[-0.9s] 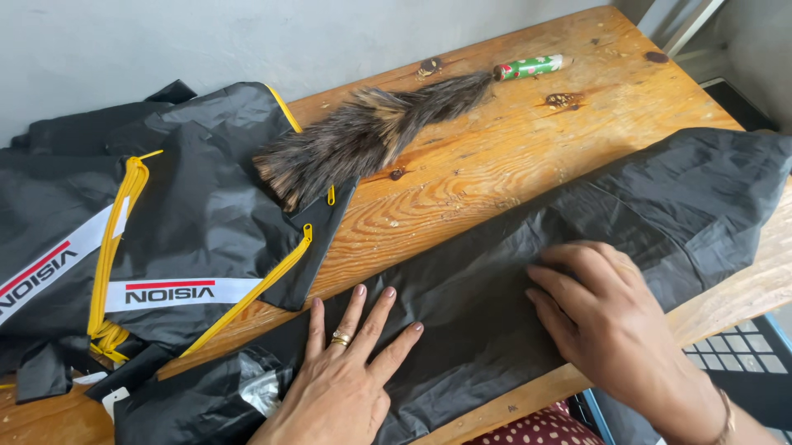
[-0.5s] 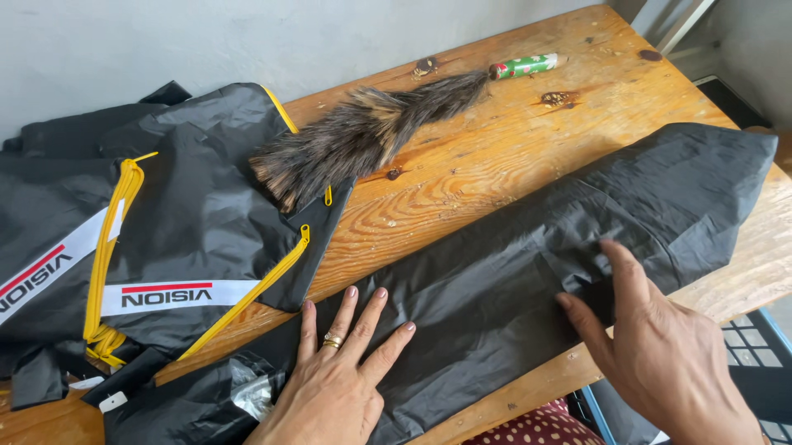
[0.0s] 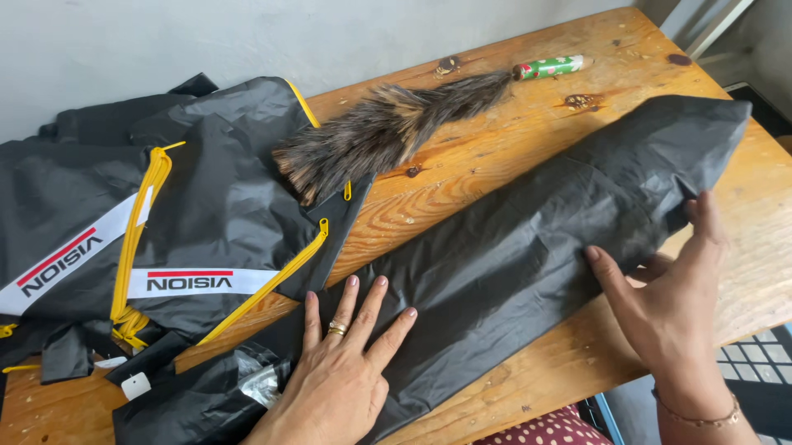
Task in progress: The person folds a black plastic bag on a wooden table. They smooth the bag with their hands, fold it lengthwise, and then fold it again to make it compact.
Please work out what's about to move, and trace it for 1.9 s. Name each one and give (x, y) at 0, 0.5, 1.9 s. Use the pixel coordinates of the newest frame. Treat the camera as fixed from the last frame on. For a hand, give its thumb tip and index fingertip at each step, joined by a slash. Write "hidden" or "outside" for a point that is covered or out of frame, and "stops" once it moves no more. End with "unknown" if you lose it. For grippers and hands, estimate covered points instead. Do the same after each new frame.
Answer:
long black plastic bag: (470, 282) (476, 281) (414, 339)
left hand: (372, 380)/(414, 312) (371, 380)/(415, 315) (371, 315)/(368, 258)
right hand: (596, 254)/(705, 196) (651, 224)/(632, 193) (588, 340)/(521, 271)

